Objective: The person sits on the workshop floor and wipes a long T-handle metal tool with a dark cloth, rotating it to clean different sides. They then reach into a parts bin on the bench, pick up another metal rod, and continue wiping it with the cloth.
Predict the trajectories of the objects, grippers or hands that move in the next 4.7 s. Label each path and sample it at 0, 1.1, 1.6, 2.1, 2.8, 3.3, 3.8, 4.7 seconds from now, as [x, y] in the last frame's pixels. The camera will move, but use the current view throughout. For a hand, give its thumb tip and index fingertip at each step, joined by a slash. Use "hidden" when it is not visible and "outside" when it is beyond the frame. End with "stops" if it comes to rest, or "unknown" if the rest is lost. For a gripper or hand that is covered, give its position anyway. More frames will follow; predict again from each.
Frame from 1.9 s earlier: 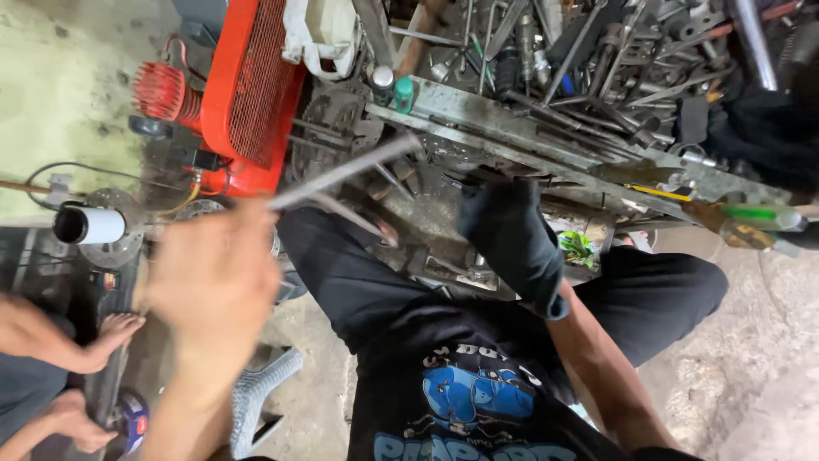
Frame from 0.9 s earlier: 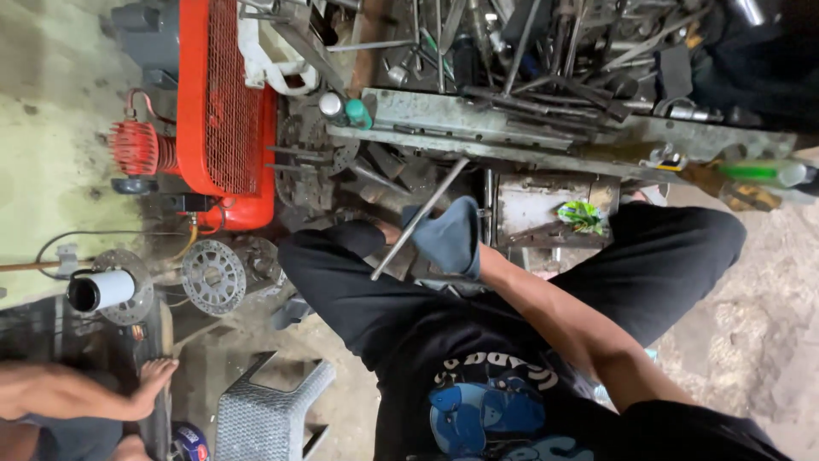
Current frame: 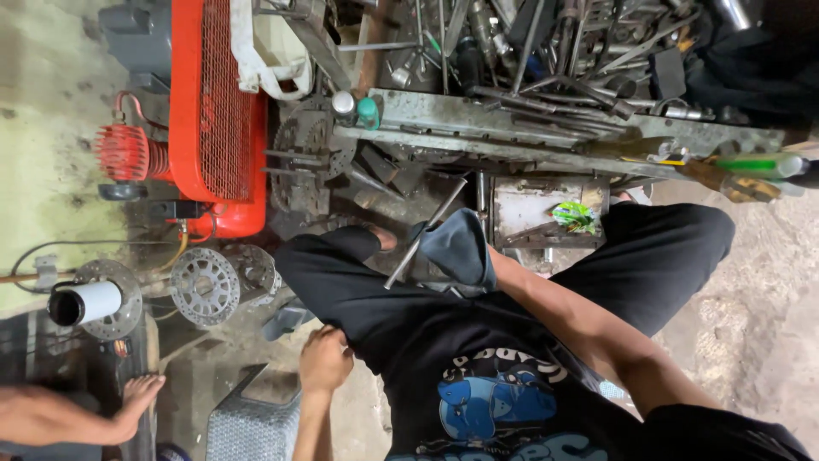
metal T-handle socket wrench: [426, 232] [425, 246] [434, 228] [422, 245] [386, 234] [368, 237] [371, 238] [305, 251]
dark blue-gray cloth: [456, 250] [462, 263] [460, 254] [464, 264] [459, 253] [471, 247] [489, 246] [453, 248]
left hand: [352, 341]/[349, 329] [411, 231]/[410, 219] [420, 254]/[421, 277] [404, 256]/[407, 283] [352, 250]/[358, 276] [317, 258]/[325, 291] [298, 260]/[310, 290] [282, 259]/[318, 255]
right hand: [434, 256]/[433, 250] [449, 262]/[444, 246] [445, 240]/[446, 258] [462, 274]/[450, 242] [460, 249]/[455, 239] [461, 249]/[462, 245] [487, 227]/[479, 229] [460, 227]/[451, 236]

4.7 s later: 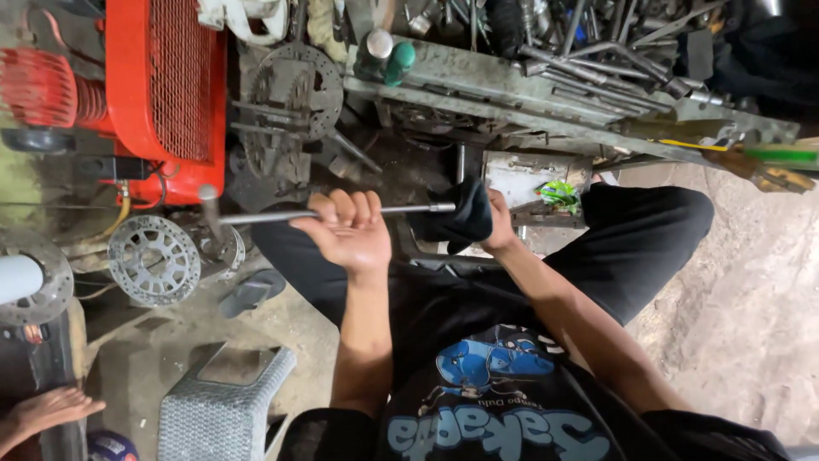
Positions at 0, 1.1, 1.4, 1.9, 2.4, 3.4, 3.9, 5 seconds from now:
metal T-handle socket wrench: [307, 214] [315, 214] [310, 214] [307, 224] [317, 220] [310, 210] [317, 191] [419, 190]
dark blue-gray cloth: [463, 215] [453, 223] [453, 222] [450, 227] [455, 227] [463, 231] [491, 209] [447, 212]
left hand: [292, 223]/[336, 219] [280, 218]/[320, 218] [284, 220]/[326, 220] [289, 226]/[333, 228] [301, 225]/[345, 229] [288, 213]/[336, 220] [319, 205]/[358, 217] [417, 192]/[407, 202]
right hand: [473, 192]/[461, 202] [457, 219]/[453, 225] [456, 214]/[448, 218] [454, 220]/[442, 221] [461, 222]/[448, 223] [470, 234]/[466, 230] [502, 203]/[493, 195] [469, 218]/[451, 195]

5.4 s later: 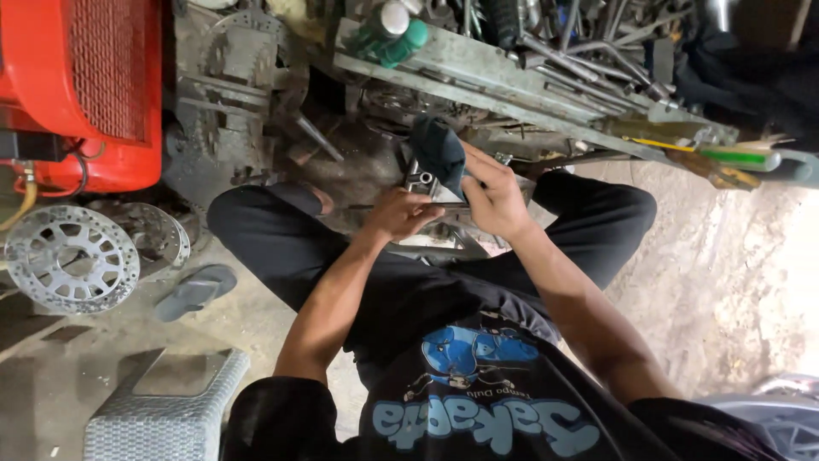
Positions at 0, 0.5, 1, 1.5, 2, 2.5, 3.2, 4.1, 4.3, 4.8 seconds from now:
metal T-handle socket wrench: [420, 205] [422, 201] [434, 200] [435, 202] [431, 199] [417, 176] [425, 194] stops
dark blue-gray cloth: [439, 151] [443, 172] [446, 175] [448, 183] [453, 177] [455, 188] [455, 184] [469, 187] [469, 192] [464, 180]
left hand: [442, 211]/[424, 215] [436, 208]/[426, 212] [435, 212]/[426, 200] [437, 211]/[420, 209] [439, 213]/[425, 209] [419, 184]/[405, 193] [433, 203]/[427, 193] [431, 204]/[410, 212] [433, 200]/[413, 206] [432, 199]/[413, 202]
right hand: [467, 180]/[449, 151] [462, 183]/[447, 146] [479, 135]/[458, 141] [465, 157]/[449, 166] [468, 142]/[457, 156] [468, 190]/[466, 183] [468, 186]/[457, 181] [473, 203]/[464, 185] [470, 197]/[466, 187] [468, 172]/[473, 149]

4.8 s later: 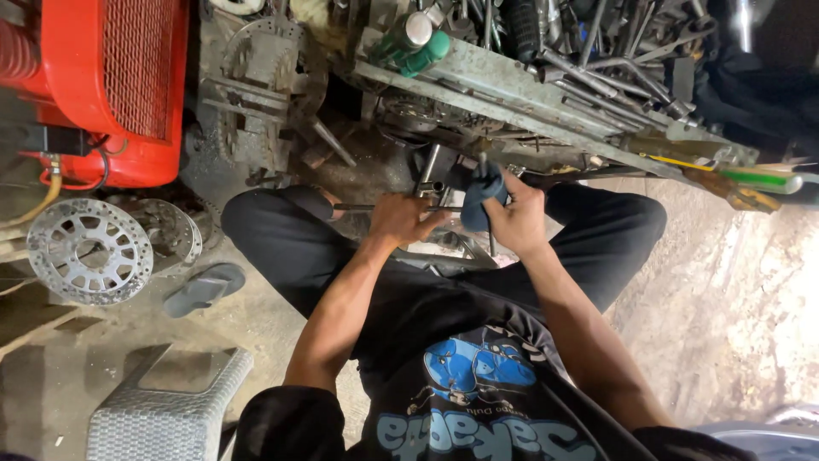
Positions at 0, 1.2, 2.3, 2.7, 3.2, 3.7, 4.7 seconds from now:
metal T-handle socket wrench: [442, 209] [448, 209] [408, 163] [428, 195] [438, 205] [438, 211] [443, 212]
dark blue-gray cloth: [481, 197] [483, 217] [476, 212] [471, 218] [470, 233] [471, 237] [475, 241]
left hand: [448, 212]/[428, 214] [454, 216]/[432, 222] [399, 168]/[405, 192] [427, 195]/[416, 207] [438, 201]/[422, 215] [441, 208]/[428, 216] [446, 205]/[433, 212]
right hand: [486, 190]/[492, 167] [491, 211]/[481, 198] [490, 196]/[487, 193] [479, 204]/[471, 190] [479, 208]/[470, 207] [479, 222]/[468, 221] [481, 222]/[480, 232]

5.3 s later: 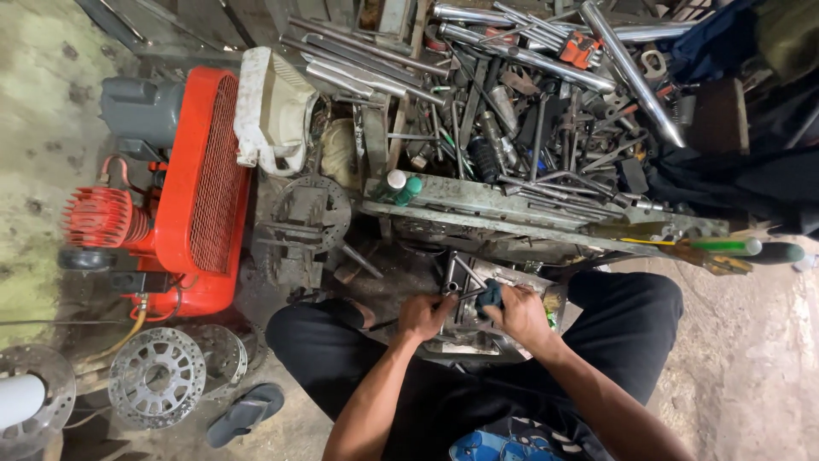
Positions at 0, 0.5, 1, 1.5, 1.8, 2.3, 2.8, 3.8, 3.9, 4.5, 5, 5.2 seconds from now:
metal T-handle socket wrench: [450, 301] [452, 296] [454, 300] [445, 294] [441, 294] [436, 284] [439, 293] [459, 307] [460, 306] [436, 297] [429, 283] [426, 284]
dark blue-gray cloth: [490, 300] [494, 302] [483, 301] [490, 309] [493, 323] [469, 329] [469, 305] [466, 288] [469, 286] [484, 292] [469, 300] [493, 287]
left hand: [455, 297]/[445, 308] [453, 296]/[444, 305] [452, 302]/[441, 320] [439, 295]/[429, 318] [433, 294]/[422, 316] [423, 288]/[416, 310] [428, 293]/[421, 315] [447, 310]/[433, 333] [448, 313]/[431, 334] [437, 297]/[437, 300] [427, 286]/[422, 302] [422, 290]/[413, 308]
right hand: [485, 306]/[502, 298] [491, 311]/[508, 303] [481, 304]/[497, 293] [491, 312]/[505, 305] [498, 325]/[510, 316] [490, 332]/[489, 324] [484, 305]/[479, 311] [485, 273]/[468, 272] [490, 269]/[474, 268] [502, 277]/[490, 272] [496, 276]/[486, 277] [510, 272]/[501, 277]

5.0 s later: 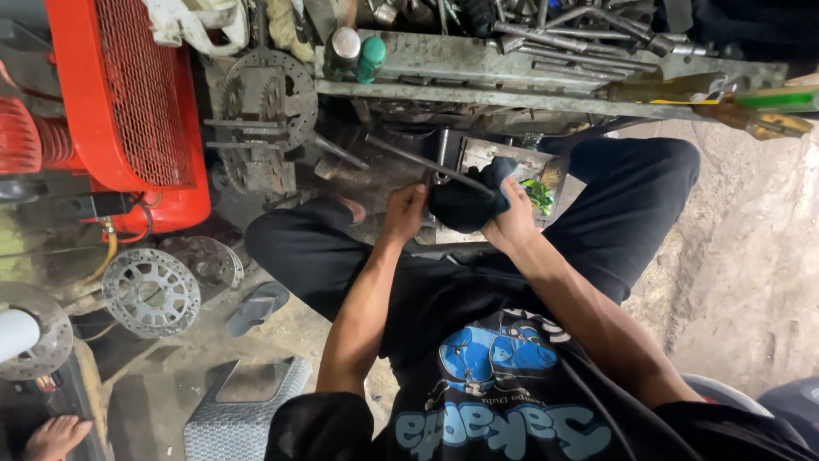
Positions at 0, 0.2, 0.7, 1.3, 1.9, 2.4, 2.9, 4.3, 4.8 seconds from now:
metal T-handle socket wrench: [425, 182] [422, 182] [422, 187] [433, 185] [440, 199] [435, 193] [450, 192] [437, 197] [439, 197]
dark blue-gray cloth: [471, 199] [499, 182] [454, 200] [460, 204] [479, 230] [467, 201] [473, 186] [470, 215] [474, 223]
left hand: [422, 186]/[419, 202] [417, 190]/[409, 209] [422, 191]/[418, 205] [437, 195]/[429, 202] [443, 205]/[437, 209] [442, 198]/[436, 198] [458, 213]/[443, 205] [439, 200]/[435, 197] [441, 201]/[440, 197]
right hand: [502, 169]/[491, 171] [519, 163]/[508, 169] [476, 217]/[455, 196] [458, 189]/[481, 198] [479, 203]/[476, 214] [469, 193]/[477, 194] [480, 181]/[493, 174] [481, 188]/[470, 198] [484, 184]/[458, 201]

